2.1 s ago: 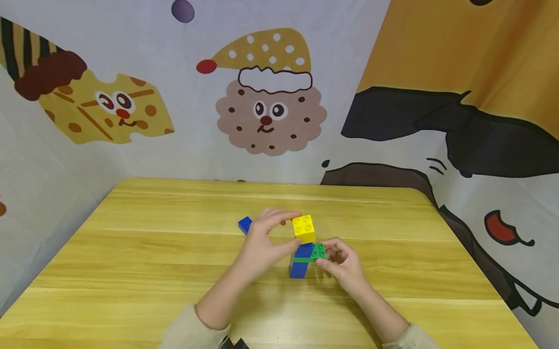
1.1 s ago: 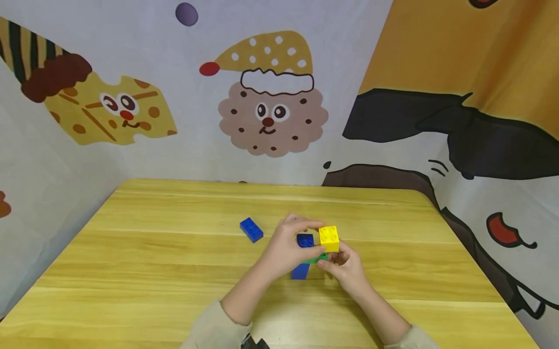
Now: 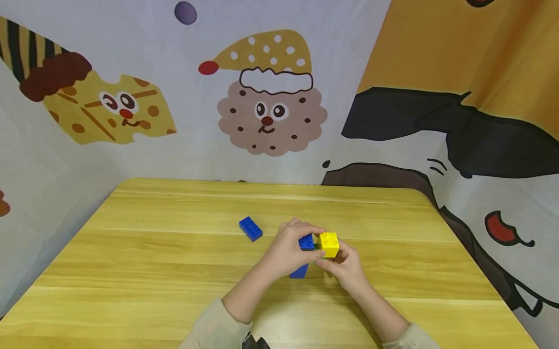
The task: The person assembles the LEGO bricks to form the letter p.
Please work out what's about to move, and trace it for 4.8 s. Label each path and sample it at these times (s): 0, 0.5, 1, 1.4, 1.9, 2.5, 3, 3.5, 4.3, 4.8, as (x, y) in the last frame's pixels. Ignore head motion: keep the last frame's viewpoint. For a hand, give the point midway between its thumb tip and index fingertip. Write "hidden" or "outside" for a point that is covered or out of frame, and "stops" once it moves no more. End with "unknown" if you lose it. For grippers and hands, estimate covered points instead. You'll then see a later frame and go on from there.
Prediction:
left hand: (328, 244) (327, 244) (326, 244) (326, 241) (294, 217) (268, 212) (259, 221) (255, 226) stops

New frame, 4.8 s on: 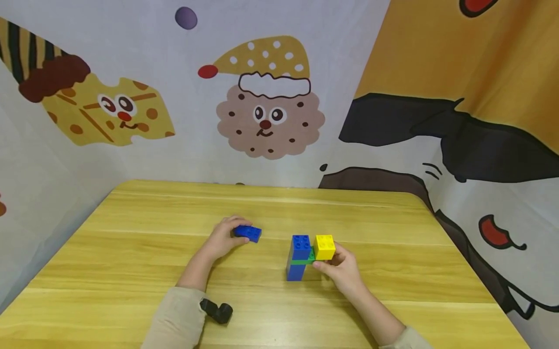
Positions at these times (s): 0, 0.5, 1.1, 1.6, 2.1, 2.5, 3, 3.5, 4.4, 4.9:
flat blue rectangular brick: (248, 233) (251, 229) (262, 223) (276, 220) (290, 224) (301, 228) (309, 232) (312, 236) stops
left hand: (251, 232) (253, 230) (263, 224) (277, 223) (291, 227) (303, 232) (311, 237) (314, 240) stops

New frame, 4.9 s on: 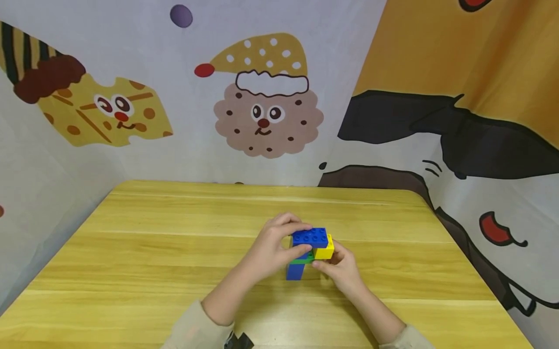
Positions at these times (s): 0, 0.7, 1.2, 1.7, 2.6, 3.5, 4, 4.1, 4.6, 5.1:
yellow square brick: (325, 250) (325, 250) (325, 250) (325, 250) (318, 238) (300, 227) (296, 228) (295, 227) (293, 229) (292, 231)
flat blue rectangular brick: (310, 238) (311, 239) (310, 239) (310, 239) (299, 224) (285, 214) (282, 215) (281, 215) (280, 218) (280, 221)
blue and green brick stack: (297, 264) (297, 264) (297, 265) (298, 263) (295, 256) (280, 251) stops
left hand: (314, 240) (315, 241) (312, 240) (303, 241) (290, 229) (274, 218) (272, 221) (272, 222) stops
right hand: (314, 253) (314, 254) (314, 255) (315, 254) (314, 249) (302, 232) (298, 233) (298, 234) stops

